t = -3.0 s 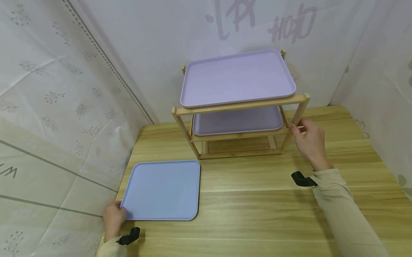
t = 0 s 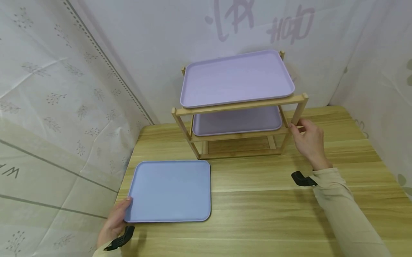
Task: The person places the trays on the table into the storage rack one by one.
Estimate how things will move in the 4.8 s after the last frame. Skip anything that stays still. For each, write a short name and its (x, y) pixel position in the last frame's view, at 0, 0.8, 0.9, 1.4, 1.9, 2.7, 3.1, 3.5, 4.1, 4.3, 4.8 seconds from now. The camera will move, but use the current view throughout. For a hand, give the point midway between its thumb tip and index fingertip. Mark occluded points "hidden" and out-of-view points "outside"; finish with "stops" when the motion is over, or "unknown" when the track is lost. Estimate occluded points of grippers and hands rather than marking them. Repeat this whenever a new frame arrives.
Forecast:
blue tray: (171, 191) (194, 190) (199, 190) (218, 189) (231, 187) (239, 180) (240, 175) (240, 170) (239, 159) stops
left hand: (126, 198) (147, 195) (153, 195) (172, 193) (184, 192) (194, 186) (197, 183) (199, 178) (200, 169) stops

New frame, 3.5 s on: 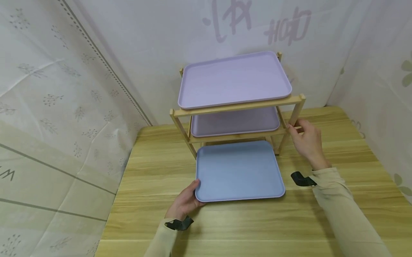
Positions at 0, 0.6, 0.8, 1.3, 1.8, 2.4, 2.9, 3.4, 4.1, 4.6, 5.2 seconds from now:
blue tray: (238, 171) (237, 160) (237, 157) (237, 157) (237, 156) (237, 157) (237, 156) (237, 154) (237, 148) (237, 145) (236, 143)
left hand: (197, 179) (198, 169) (197, 166) (198, 167) (205, 172) (207, 183) (206, 186) (206, 185) (207, 174) (206, 170) (207, 165)

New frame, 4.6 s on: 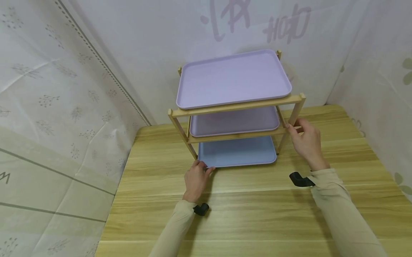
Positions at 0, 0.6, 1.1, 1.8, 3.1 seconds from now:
left hand: (206, 170) (206, 165) (207, 162) (207, 160) (206, 157)

